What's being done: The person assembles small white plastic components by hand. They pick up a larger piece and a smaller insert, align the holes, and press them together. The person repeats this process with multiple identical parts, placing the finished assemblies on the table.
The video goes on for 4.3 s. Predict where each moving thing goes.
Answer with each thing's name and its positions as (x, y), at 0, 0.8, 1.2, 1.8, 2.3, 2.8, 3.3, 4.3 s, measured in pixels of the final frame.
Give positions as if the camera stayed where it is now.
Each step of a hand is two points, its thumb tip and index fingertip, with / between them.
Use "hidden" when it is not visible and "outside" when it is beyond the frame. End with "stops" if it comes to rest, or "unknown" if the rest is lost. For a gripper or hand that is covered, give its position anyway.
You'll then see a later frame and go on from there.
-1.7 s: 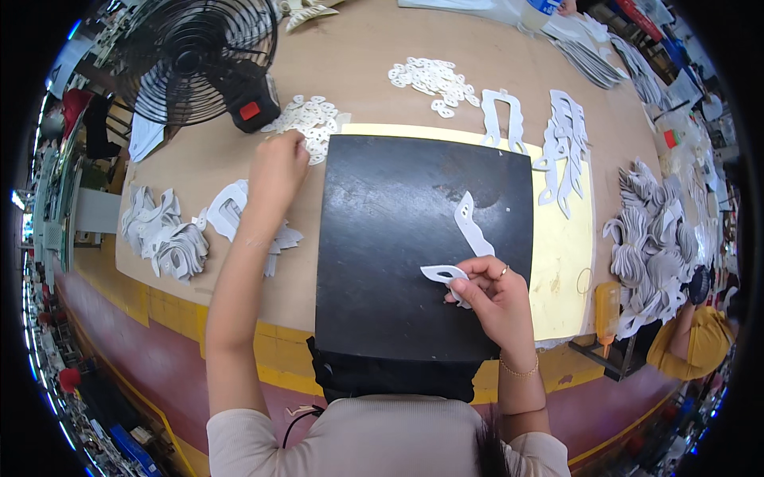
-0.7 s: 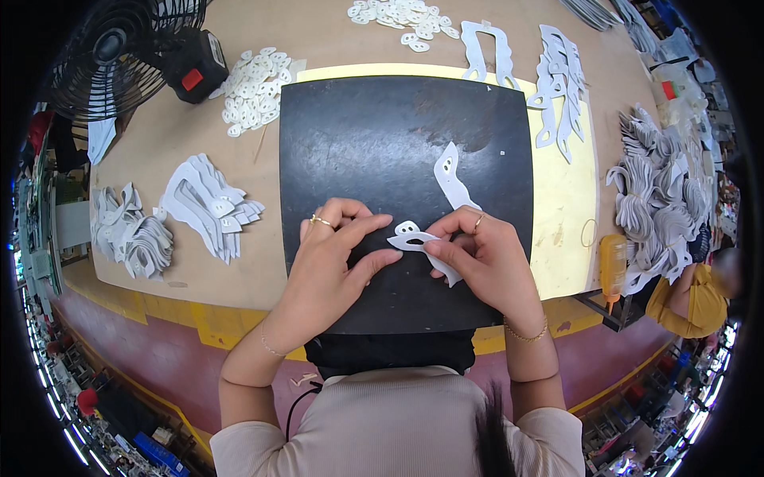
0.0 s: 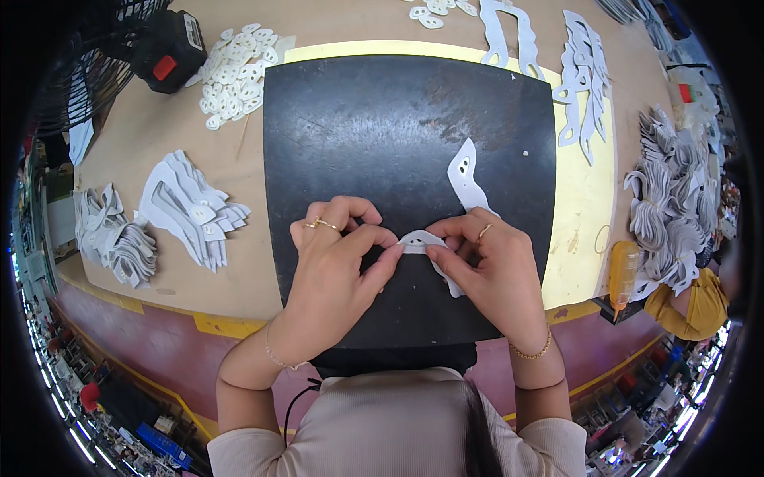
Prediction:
pale grey U-shaped wavy cutout piece: (475, 202) (474, 200) (474, 200) (475, 199) (476, 200) (474, 196) (473, 191) (470, 182)
left hand: (393, 254)/(388, 247) (392, 255)/(388, 246) (393, 254)/(389, 247) (400, 306)/(401, 292) (417, 292)/(422, 276) (417, 292)/(418, 293) (416, 293)/(421, 292) (409, 305)/(428, 288)
right hand: (432, 252)/(437, 233) (432, 250)/(436, 234) (433, 249)/(436, 233) (435, 246)/(435, 229) (440, 248)/(450, 235) (442, 245)/(449, 237) (443, 243)/(451, 234) (448, 245)/(447, 231)

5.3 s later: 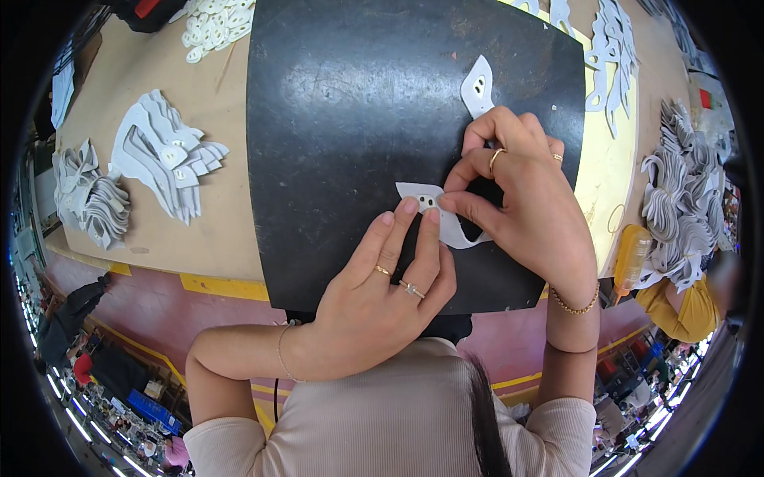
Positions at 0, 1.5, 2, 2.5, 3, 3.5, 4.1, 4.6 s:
pale grey U-shaped wavy cutout piece: (458, 234) (504, 159) (487, 192) (481, 196) (475, 198) (474, 198) (473, 207) (472, 207)
small white two-hole insert: (426, 202) (449, 247) (456, 276) (458, 286) (453, 285) (466, 280) (461, 294) (464, 298)
left hand: (426, 274)/(429, 252) (437, 251)/(434, 240) (440, 276)/(434, 266) (443, 284)/(432, 278) (440, 286)/(421, 285) (448, 282)/(439, 280) (439, 292)/(438, 291) (446, 297)/(441, 295)
right hand: (456, 203)/(466, 191) (477, 234)/(464, 219) (481, 272)/(470, 262) (481, 282)/(472, 272) (470, 284)/(462, 273) (473, 283)/(480, 279) (480, 288)/(470, 278) (480, 288)/(478, 282)

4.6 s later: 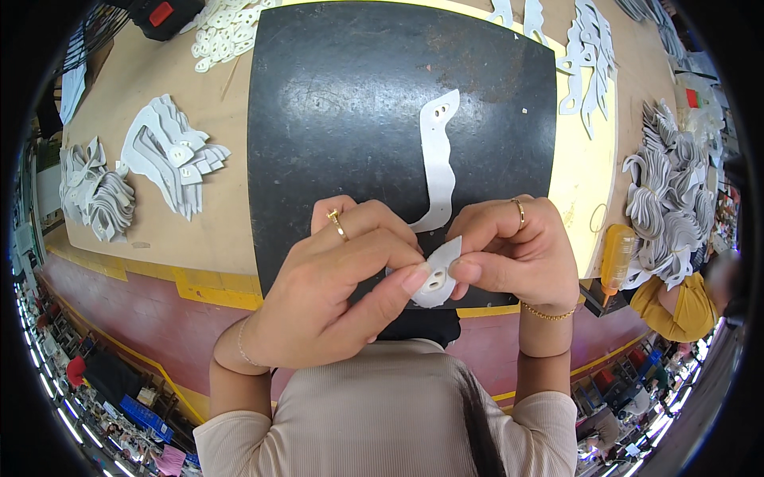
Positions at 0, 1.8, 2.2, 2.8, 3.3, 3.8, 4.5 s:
pale grey U-shaped wavy cutout piece: (441, 197) (446, 195) (448, 195) (450, 195) (448, 195) (450, 177) (458, 169)
small white two-hole insert: (436, 280) (419, 249) (420, 260) (437, 256) (432, 252) (418, 224) (423, 242)
left hand: (418, 278)/(414, 276) (389, 239)/(395, 237) (394, 251)/(399, 246) (408, 250)/(418, 233) (406, 257)/(418, 240) (394, 238)/(406, 221) (385, 253)/(398, 233)
right hand: (450, 270)/(449, 266) (433, 250)/(429, 242) (436, 261)/(435, 257) (447, 251)/(446, 249) (445, 251)/(452, 248) (430, 268)/(436, 220) (412, 273)/(419, 228)

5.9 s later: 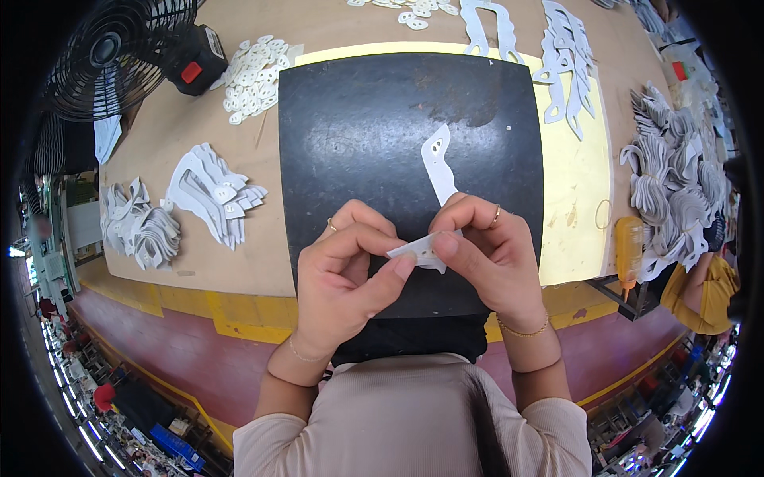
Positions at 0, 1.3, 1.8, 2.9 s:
pale grey U-shaped wavy cutout piece: (445, 190) (444, 194) (443, 193) (431, 215)
small white two-hole insert: (426, 254) (417, 251) (419, 248) (426, 275)
left hand: (412, 264)/(408, 252) (408, 264)/(410, 261) (397, 242)/(406, 243) (409, 287)/(408, 284)
right hand: (432, 244)/(432, 238) (428, 239)/(425, 246) (429, 232)/(430, 242) (435, 269)/(432, 275)

